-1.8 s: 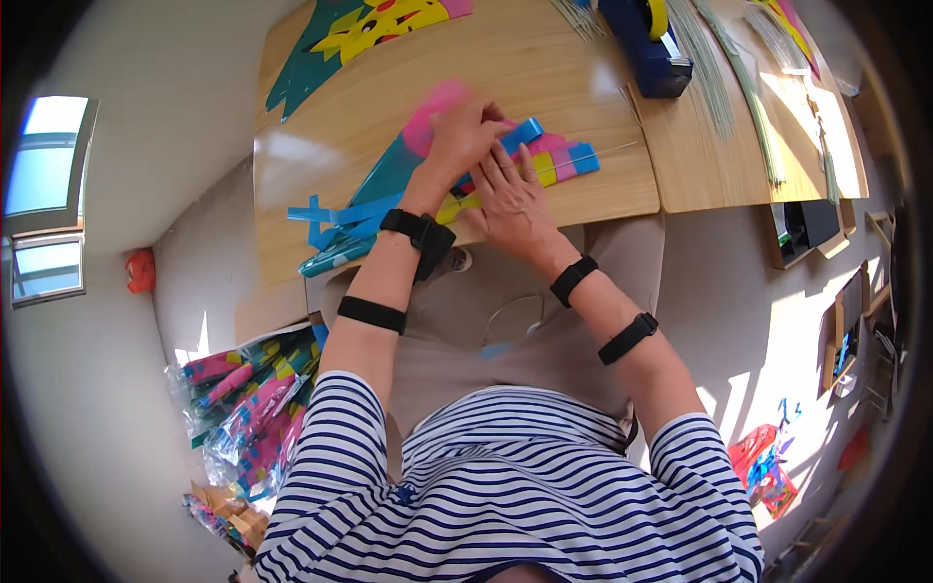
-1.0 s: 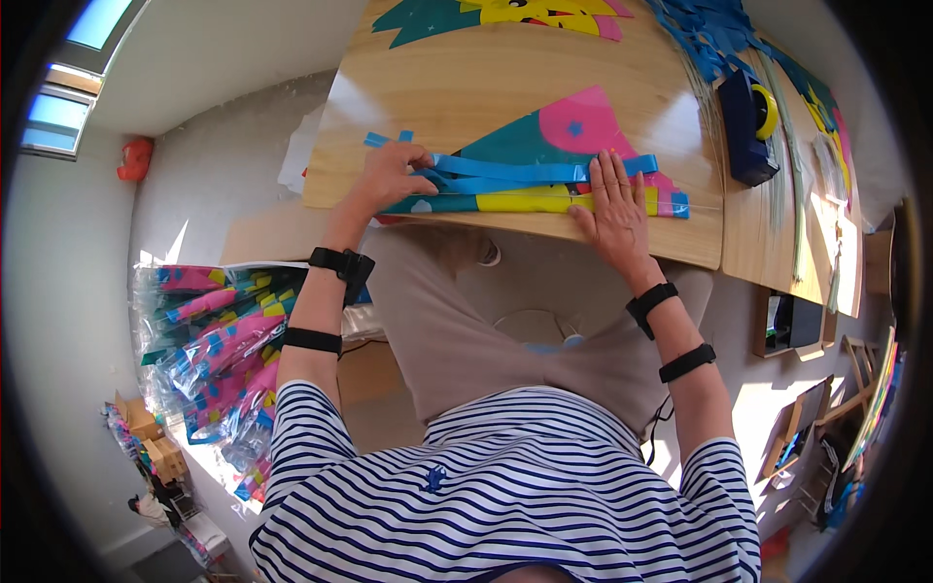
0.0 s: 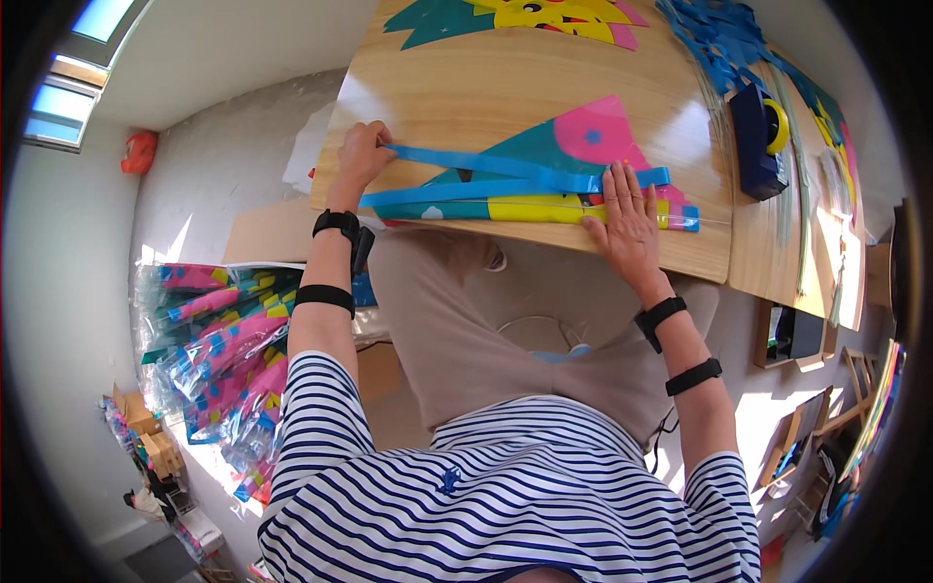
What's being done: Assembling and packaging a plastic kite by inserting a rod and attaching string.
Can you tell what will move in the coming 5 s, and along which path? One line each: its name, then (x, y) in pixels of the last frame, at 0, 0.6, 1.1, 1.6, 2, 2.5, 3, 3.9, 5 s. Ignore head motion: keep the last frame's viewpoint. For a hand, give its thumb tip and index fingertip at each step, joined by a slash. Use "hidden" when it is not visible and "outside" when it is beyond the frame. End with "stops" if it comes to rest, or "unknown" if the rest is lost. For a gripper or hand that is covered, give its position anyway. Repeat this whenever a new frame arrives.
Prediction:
blue plastic ribbon tail: (525, 176) (518, 179) (515, 186) (512, 184) (514, 186) (553, 187) (582, 182) (590, 176) (592, 178)
left hand: (392, 154)/(386, 144) (357, 172)/(354, 163) (365, 206)/(363, 195) (353, 200)/(348, 197) (345, 192)/(348, 185) (450, 165)/(455, 158) (563, 175)/(565, 168) (571, 165)/(571, 173) (581, 180)/(575, 172)

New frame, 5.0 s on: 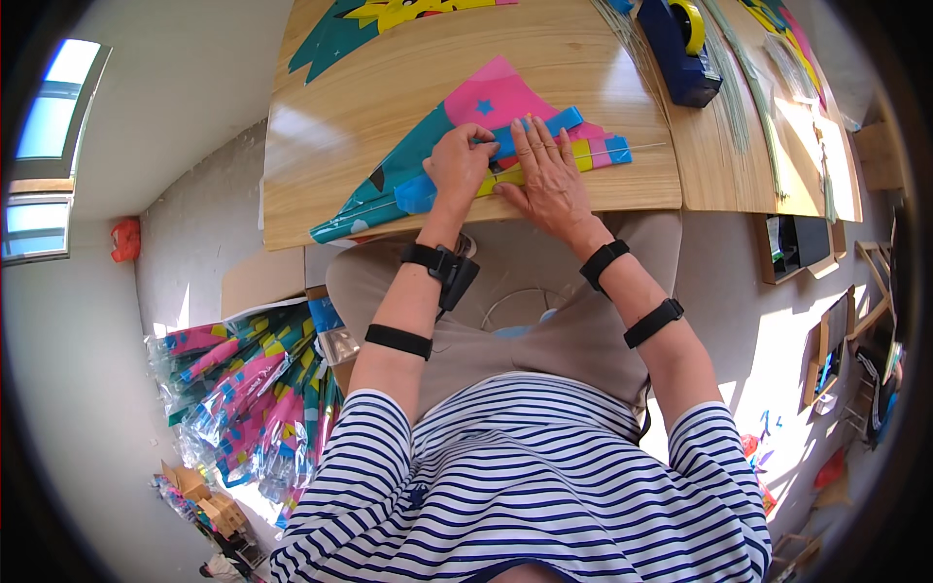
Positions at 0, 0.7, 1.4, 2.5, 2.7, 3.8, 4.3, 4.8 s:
blue plastic ribbon tail: (503, 143) (502, 142) (499, 144) (480, 156) stops
left hand: (496, 148)/(488, 143) (496, 147)/(489, 146) (489, 146)/(489, 145) (398, 190)/(393, 172) (408, 204)/(398, 184) (395, 179)/(391, 174) (397, 180)/(400, 175) (406, 187)/(409, 185)
right hand: (500, 186)/(518, 122) (498, 186)/(516, 121) (500, 191)/(499, 135) (501, 186)/(510, 137) unknown

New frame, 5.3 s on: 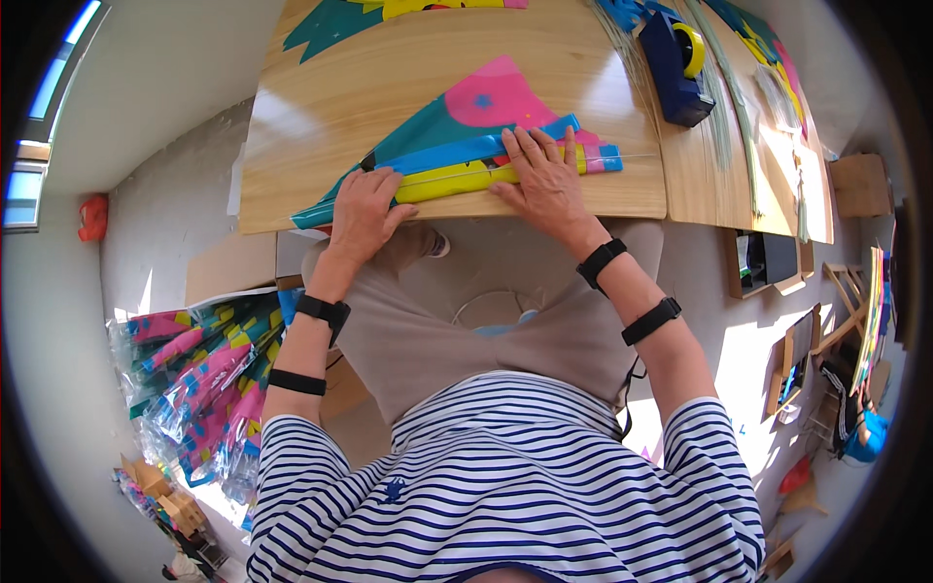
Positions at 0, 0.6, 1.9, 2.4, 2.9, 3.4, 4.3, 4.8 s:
left hand: (408, 203)/(400, 179) (398, 184)/(395, 175) (457, 197)/(453, 148) (453, 190)/(452, 146) (359, 182)/(356, 169) (357, 164)/(348, 151) (476, 198)/(454, 149) (474, 197)/(456, 153)
right hand: (496, 185)/(510, 133) (509, 159)/(516, 144) (499, 131)/(515, 113) (510, 157)/(516, 129) (516, 141)/(521, 129) (509, 117)/(526, 105) (513, 128)/(515, 106) (509, 131)/(508, 129)

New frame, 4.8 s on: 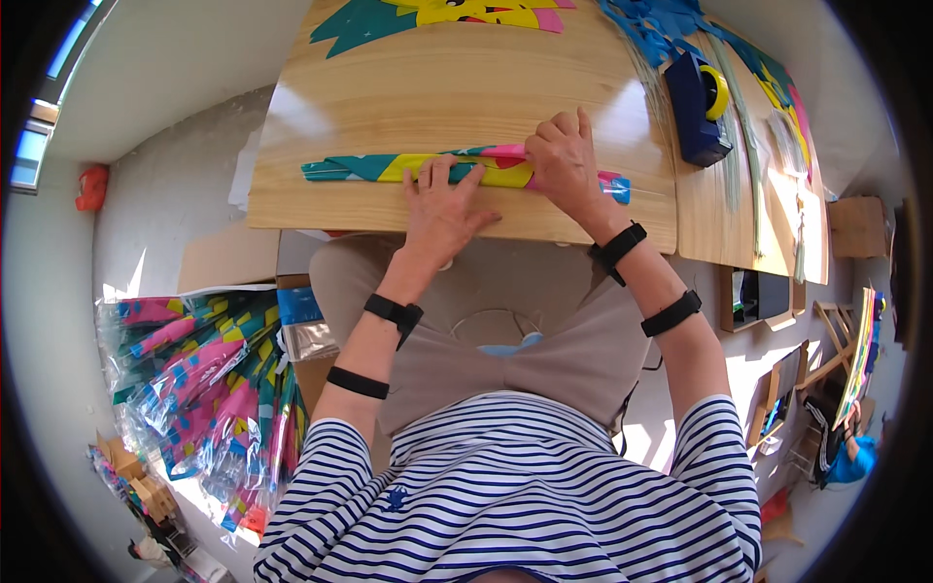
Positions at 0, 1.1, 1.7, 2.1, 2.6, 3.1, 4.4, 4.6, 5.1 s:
colorful plastic kite: (469, 169) (477, 169) (477, 165) (461, 159) (443, 177) (461, 165) (533, 157) stops
clear plastic sleeve: hidden hidden hidden hidden hidden hidden (307, 327) (306, 329) (232, 313)
left hand: (494, 215)/(481, 169) (483, 178)/(485, 172) (472, 166)/(474, 155) (469, 198)/(458, 192) (464, 197)/(456, 183) (478, 247)/(477, 231) (309, 339)/(292, 333) (299, 336)/(291, 334) (223, 328)/(222, 326)
right hand: (536, 154)/(535, 152) (531, 189)/(531, 182) (530, 175)/(530, 171) (499, 185)/(500, 195) (469, 216)/(481, 220) (471, 190)/(476, 196) (561, 184)/(568, 191) stops

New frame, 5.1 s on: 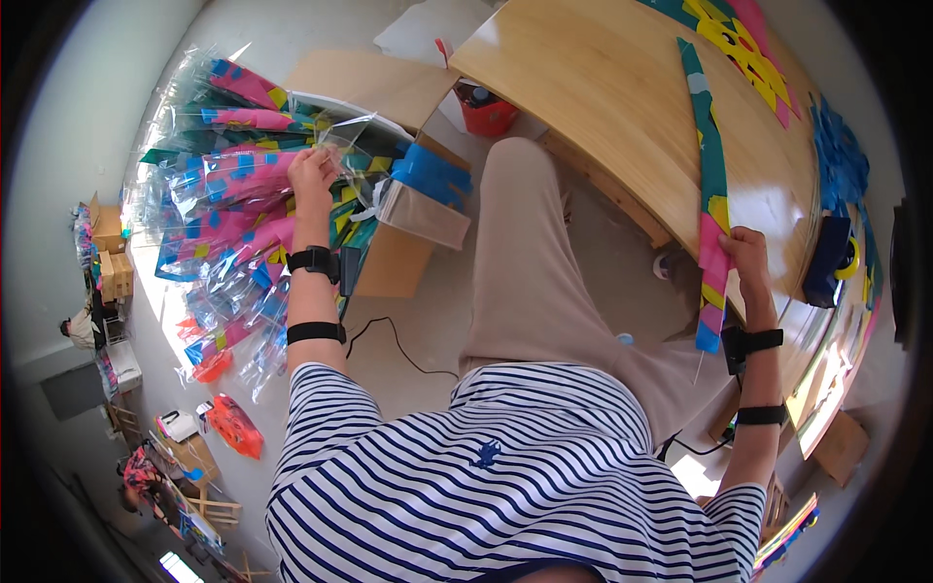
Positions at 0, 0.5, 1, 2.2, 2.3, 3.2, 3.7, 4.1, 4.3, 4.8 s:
colorful plastic kite: (714, 197) (782, 215) (783, 284) (768, 295) (768, 300) (734, 366) (715, 376) stops
clear plastic sleeve: (344, 140) outside (672, 80) (743, 83) (740, 83) (713, 132) stops
left hand: (323, 149)/(323, 146) outside (668, 90)/(665, 85) (740, 20)/(735, 16) (744, 19)/(742, 16) (699, 170)/(699, 158) (717, 198)/(722, 196) (718, 200)/(724, 191) (719, 201)/(727, 194) (716, 193)/(725, 189)
right hand: (721, 236)/(723, 246) (777, 265)/(774, 274) (771, 328)/(770, 340) (763, 346)/(762, 351) (761, 352)/(760, 357) (730, 432)/(729, 434) (714, 444)/(712, 445) stops

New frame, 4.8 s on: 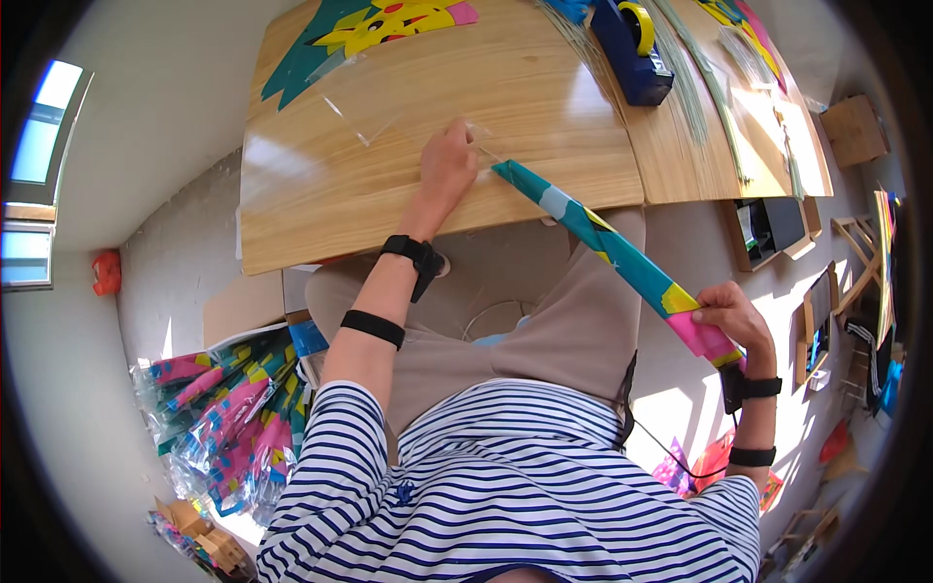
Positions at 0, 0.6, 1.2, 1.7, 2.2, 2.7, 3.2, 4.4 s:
colorful plastic kite: (634, 264) (631, 270) (584, 254) (577, 227) (553, 112) (582, 245) (609, 288) (470, 225)
clear plastic sleeve: (408, 121) (411, 125) (442, 161) (472, 142) (428, 14) (498, 154) (462, 192) (383, 180)
left hand: (466, 150)/(468, 138) (480, 166)/(479, 152) (534, 212)/(535, 202) (573, 246)/(569, 238) (497, 185)/(500, 187) (504, 180)/(521, 189) (317, 117)/(314, 107) (466, 213)/(468, 206)
right hand: (696, 318)/(700, 319) (692, 320)/(696, 320) (643, 298)/(637, 278) (637, 276)/(631, 269) (619, 181)/(610, 167) (639, 307)/(633, 300) (672, 332)/(665, 325) (529, 257)/(526, 228)

